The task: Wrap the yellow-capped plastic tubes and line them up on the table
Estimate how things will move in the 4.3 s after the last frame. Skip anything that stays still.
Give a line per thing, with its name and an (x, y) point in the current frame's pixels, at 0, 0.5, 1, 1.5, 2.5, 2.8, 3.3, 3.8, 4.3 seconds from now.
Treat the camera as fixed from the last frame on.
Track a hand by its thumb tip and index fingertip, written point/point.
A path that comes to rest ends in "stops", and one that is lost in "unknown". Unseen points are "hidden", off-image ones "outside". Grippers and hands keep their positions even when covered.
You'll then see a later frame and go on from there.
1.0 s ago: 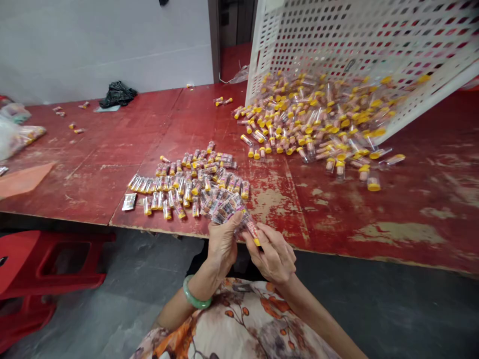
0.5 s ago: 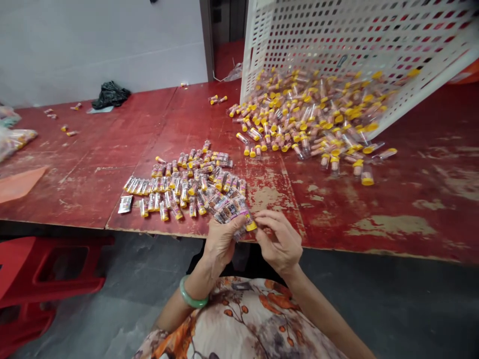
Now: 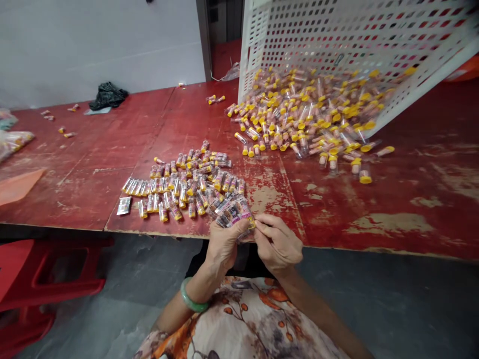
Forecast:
bundle of printed plastic wrappers: (229, 212) (227, 211) (198, 204) (200, 202) (243, 205) (237, 205) (241, 211) (234, 207) (224, 215)
yellow-capped plastic tube: (246, 212) (243, 206) (241, 189) (261, 186) stops
yellow-capped plastic tube: hidden hidden hidden (247, 149) (280, 208) (284, 233) (278, 231) (258, 226) (241, 214)
left hand: (251, 221)/(242, 211) (234, 205)/(236, 203) (202, 196)/(206, 196) (210, 200)/(209, 200) (256, 204)/(249, 199) (249, 201)/(243, 199) (252, 203)/(248, 200) (249, 209)/(245, 205) (241, 214)/(237, 210)
right hand: (257, 226)/(253, 226) (253, 218)/(251, 217) (236, 174)/(232, 172) (245, 153)/(246, 151) (266, 208)/(273, 202) (278, 233)/(278, 223) (270, 232)/(274, 222) (251, 230)/(252, 221) (239, 225)/(248, 217)

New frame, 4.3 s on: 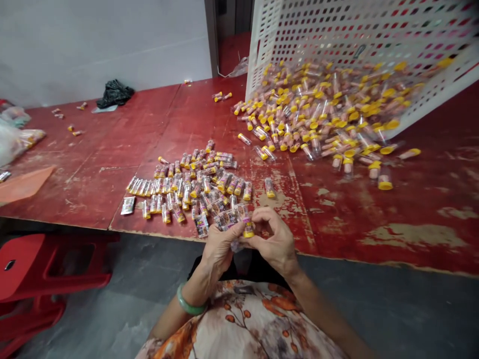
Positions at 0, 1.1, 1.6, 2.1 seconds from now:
bundle of printed plastic wrappers: (228, 221) (204, 202) (177, 196) (197, 212)
yellow-capped plastic tube: (245, 221) (218, 198) hidden hidden
left hand: (245, 222)/(241, 216) (217, 199)/(215, 197) (178, 181)/(186, 190) (200, 211)/(207, 208)
right hand: (243, 232)/(253, 224) (226, 206)/(220, 203) (245, 149)/(255, 154) (251, 200)/(244, 197)

